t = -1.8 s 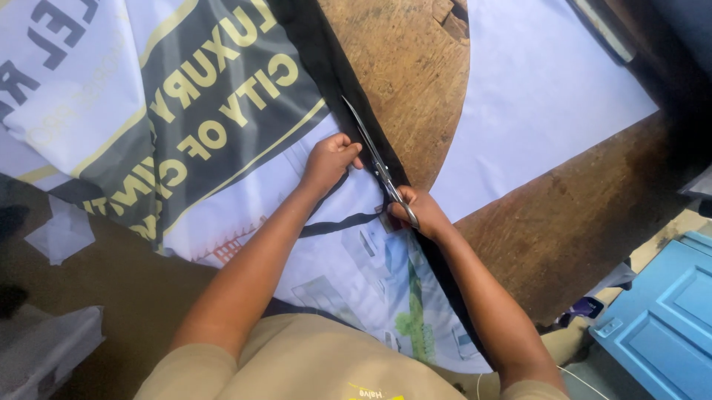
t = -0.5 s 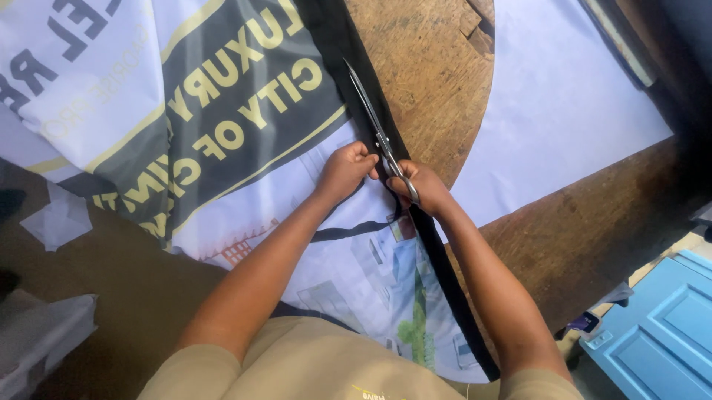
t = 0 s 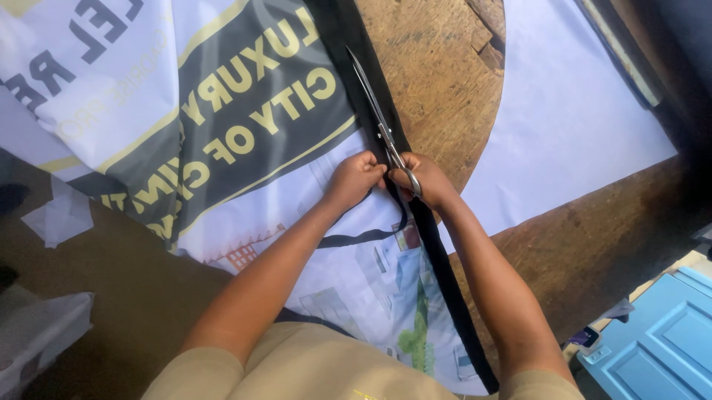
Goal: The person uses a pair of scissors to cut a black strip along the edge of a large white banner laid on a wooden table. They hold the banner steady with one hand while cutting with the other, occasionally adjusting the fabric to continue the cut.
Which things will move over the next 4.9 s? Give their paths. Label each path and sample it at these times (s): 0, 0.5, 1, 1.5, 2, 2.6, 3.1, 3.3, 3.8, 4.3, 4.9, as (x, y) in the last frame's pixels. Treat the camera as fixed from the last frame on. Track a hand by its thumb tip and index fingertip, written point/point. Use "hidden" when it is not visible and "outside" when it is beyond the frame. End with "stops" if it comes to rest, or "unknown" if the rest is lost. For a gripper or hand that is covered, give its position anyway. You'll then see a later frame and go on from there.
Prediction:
large metal scissors: (386, 133) (381, 113) (375, 93) (369, 75) (362, 58) (354, 32) (351, 18) (344, 4) (394, 50) (404, 85) (484, 270)
white printed banner with black edging: (245, 150) (244, 148) (243, 146) (241, 145) (241, 144) (240, 137) (238, 130) (236, 131) (232, 135) (235, 136) (255, 193)
black fabric strip: (384, 233) (389, 233) (398, 230) (406, 221) (404, 208) (403, 199) (403, 195) (404, 196) (380, 174) (211, 131) (344, 276)
left hand: (385, 169)/(383, 172) (383, 171)/(386, 172) (384, 170)/(387, 172) (387, 173)/(387, 176) (389, 177)/(388, 179) (390, 177)/(388, 179) (390, 177)/(389, 179) (390, 177)/(389, 179) (367, 172)/(367, 171) (180, 180)/(163, 171) (135, 179)/(119, 170)
right hand: (387, 176)/(398, 178) (385, 157)/(395, 158) (380, 136)/(389, 139) (377, 120)/(387, 123) (373, 106)/(381, 108) (366, 81)/(374, 84) (363, 68)/(371, 69) (355, 53)/(366, 54) (396, 105)/(410, 102) (394, 133)/(417, 137) (465, 302)/(482, 299)

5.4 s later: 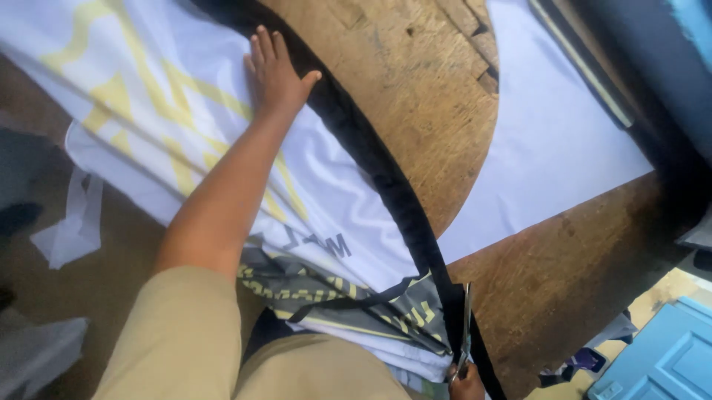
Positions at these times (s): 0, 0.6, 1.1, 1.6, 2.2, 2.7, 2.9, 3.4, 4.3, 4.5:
large metal scissors: (465, 337) (447, 317) (457, 309) (460, 320) (470, 318) (465, 330) (476, 342) (467, 342) (433, 296) (433, 294)
white printed banner with black edging: (284, 194) (335, 200) (333, 212) (320, 220) (305, 204) (296, 206) (302, 223) (324, 253) (326, 247) (323, 246)
black fabric strip: (356, 302) (356, 302) (356, 302) (356, 302) (356, 302) (356, 302) (356, 302) (342, 308) stops
left hand: (318, 74)/(281, 34) (355, 29)/(318, 41) (251, 219)/(208, 201) (201, 212)/(179, 195) (141, 232)/(135, 222) (181, 255)/(169, 248) (265, 275)/(260, 266) (411, 288)/(412, 274) (418, 277)/(418, 273) (418, 278)/(418, 275)
right hand: (452, 365)/(461, 362) (437, 347)/(443, 349) (446, 341)/(452, 336) (446, 351)/(454, 348) (448, 349)/(458, 348) (448, 364)/(457, 365) (458, 371)/(471, 375) (466, 373)/(466, 375) (427, 329)/(432, 332) (429, 329)/(432, 332)

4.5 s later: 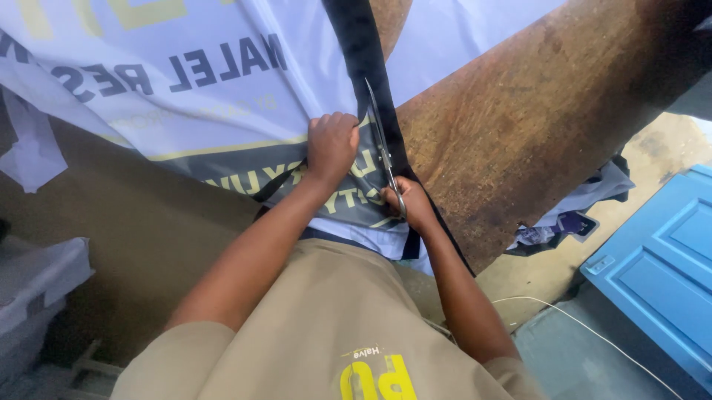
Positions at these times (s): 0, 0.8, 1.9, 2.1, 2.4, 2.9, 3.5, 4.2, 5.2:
large metal scissors: (384, 153) (382, 146) (374, 130) (364, 127) (365, 114) (370, 122) (374, 128) (373, 113) (369, 91)
white printed banner with black edging: (228, 94) (223, 93) (206, 72) (241, 68) (306, 74) (265, 42) outside (189, 49) (194, 55)
black fabric strip: (284, 180) (283, 179) (353, 110) (342, 107) (328, 99) (316, 111) (335, 102) (347, 99) (348, 104)
left hand: (357, 130)/(355, 125) (356, 131)/(354, 126) (357, 140)/(356, 135) (352, 140)/(351, 136) (337, 114)/(323, 102) (330, 76)/(332, 83) (339, 83)/(342, 87) (352, 100)/(351, 103) (350, 101)/(350, 102)
right hand: (381, 192)/(386, 195) (376, 180)/(382, 182) (372, 164)/(377, 163) (367, 161)/(374, 155) (367, 159)/(370, 158) (372, 166)/(372, 166) (378, 167)/(382, 168) (372, 150)/(378, 154) (369, 132)/(375, 136)

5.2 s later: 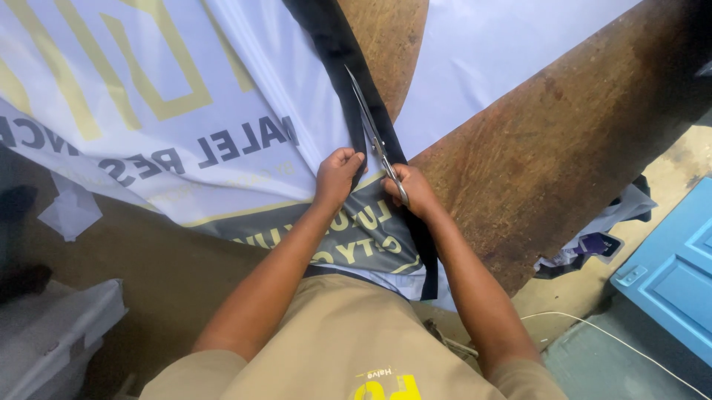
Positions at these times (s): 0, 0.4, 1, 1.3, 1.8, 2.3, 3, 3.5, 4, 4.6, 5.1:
large metal scissors: (378, 146) (371, 129) (368, 113) (367, 110) (360, 89) (351, 69) (339, 44) (331, 26) (324, 11) outside outside
black fabric strip: (359, 156) (357, 149) (356, 148) (357, 145) (357, 141) (357, 139) (359, 139) stops
left hand: (361, 157)/(362, 157) (360, 158)/(361, 160) (362, 159)/(362, 162) (361, 160)/(362, 163) (362, 162)/(362, 165) (362, 163)/(362, 165) (366, 165)/(364, 167) (367, 169)/(365, 169) stops
right hand: (382, 184)/(387, 186) (376, 169)/(383, 172) (376, 153)/(383, 157) (377, 152)/(384, 155) (368, 135)/(379, 137) (364, 115)/(373, 118) (357, 93)/(362, 95) (351, 76)/(358, 79) (345, 65)/(352, 68) (336, 44)/(345, 47) (335, 37)/(344, 38)

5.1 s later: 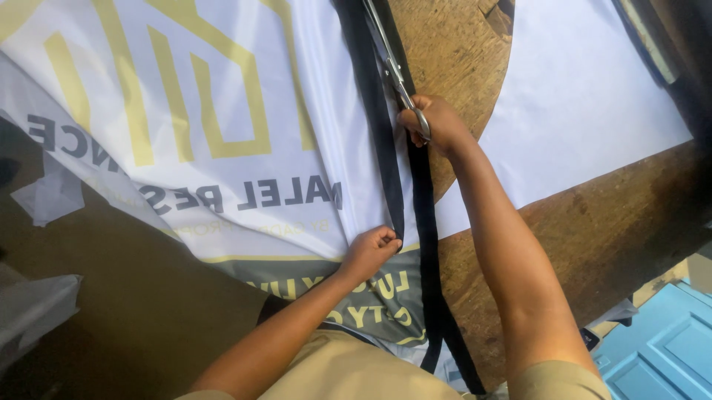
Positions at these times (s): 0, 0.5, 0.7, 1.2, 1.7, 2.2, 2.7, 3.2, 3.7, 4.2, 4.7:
large metal scissors: (393, 70) (388, 55) (400, 76) (461, 135) (444, 166) (490, 347) (518, 297) (483, 290) (464, 322) (453, 308) (449, 303)
white printed banner with black edging: (256, 180) (256, 182) (256, 184) (271, 187) (261, 181) (315, 199) (289, 196) (289, 200) (309, 206) (332, 218) (332, 226)
black fabric strip: (394, 200) (394, 201) (394, 192) (207, 147) (361, 297) (361, 297) (361, 297) (361, 297) (364, 291) (383, 295) (386, 301)
left hand: (399, 244)/(398, 243) (399, 245)/(398, 244) (393, 244)/(391, 242) (178, 196)/(167, 191) (270, 205)/(262, 194) (147, 166)/(107, 164) (51, 177)/(49, 181) (271, 180)/(263, 169) (453, 270)/(441, 253) (440, 274)/(436, 268) (445, 276)/(443, 272)
right hand: (399, 118)/(408, 121) (396, 107)/(404, 111) (409, 125)/(416, 128) (432, 170)/(452, 180) (435, 211)/(450, 211) (467, 371)/(472, 385) (494, 320)/(500, 323) (459, 319)/(468, 323) (463, 363)/(463, 362) (447, 342)/(448, 341) (442, 333)/(445, 334)

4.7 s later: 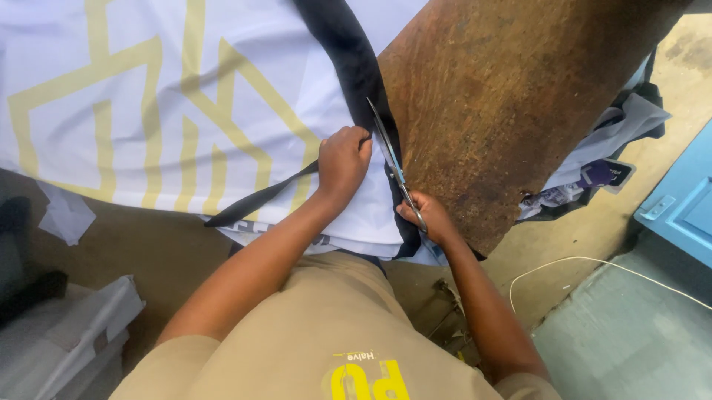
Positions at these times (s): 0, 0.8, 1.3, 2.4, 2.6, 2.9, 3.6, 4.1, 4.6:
large metal scissors: (398, 174) (398, 170) (395, 156) (390, 137) (388, 127) (390, 129) (388, 115) (384, 102) (383, 102)
white printed banner with black edging: (200, 122) (201, 122) (200, 120) (197, 118) (195, 116) (194, 114) (188, 115) (186, 117) (170, 108)
black fabric strip: (287, 183) (285, 185) (287, 185) (283, 189) (283, 191) (284, 192) (291, 194) (297, 197) (339, 164)
left hand: (368, 141)/(366, 137) (366, 143)/(366, 140) (369, 146)/(367, 145) (370, 149)/(370, 145) (373, 149)/(373, 145) (374, 151)/(374, 149) (376, 156)/(377, 154) (378, 157)/(380, 156) outside
right hand: (398, 208)/(403, 208) (398, 204)/(403, 205) (396, 193)/(402, 196) (397, 175)/(400, 175) (396, 170)/(401, 169) (397, 169)/(402, 168) (396, 155)/(402, 155) (393, 141)/(400, 142) (394, 142)/(403, 144)

